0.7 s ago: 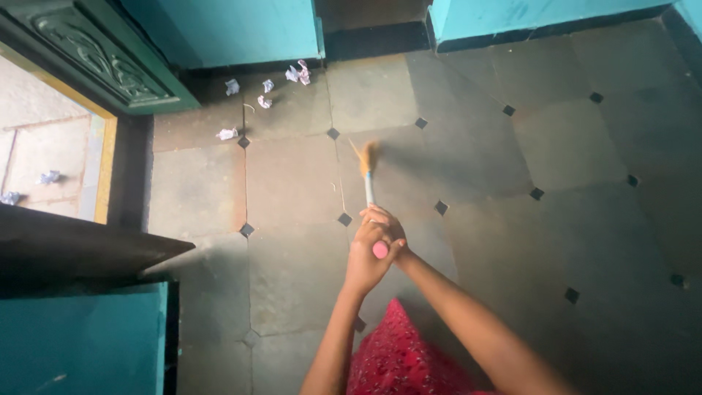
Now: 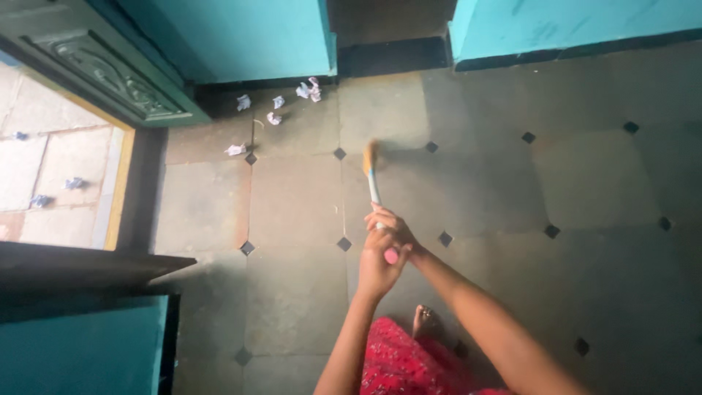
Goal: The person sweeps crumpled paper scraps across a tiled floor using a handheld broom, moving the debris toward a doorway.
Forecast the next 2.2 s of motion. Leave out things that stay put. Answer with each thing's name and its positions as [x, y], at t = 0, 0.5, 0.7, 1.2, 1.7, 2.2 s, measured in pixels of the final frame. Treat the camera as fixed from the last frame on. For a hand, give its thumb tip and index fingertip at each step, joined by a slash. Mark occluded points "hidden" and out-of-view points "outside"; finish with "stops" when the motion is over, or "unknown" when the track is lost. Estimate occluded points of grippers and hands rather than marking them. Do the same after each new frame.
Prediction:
grass broom with pink-tipped handle: [373, 185] [486, 166] [450, 170] [426, 128] [404, 169] [336, 138]
left hand: [409, 247]/[397, 248] [474, 203]/[464, 207] [469, 206]/[459, 208] [456, 192]/[446, 194] [410, 197]/[403, 199] [357, 194]/[345, 193]
right hand: [371, 231]/[373, 227] [448, 197]/[449, 196] [431, 206]/[433, 205] [417, 182]/[420, 177] [387, 200]/[388, 199] [333, 188]/[340, 185]

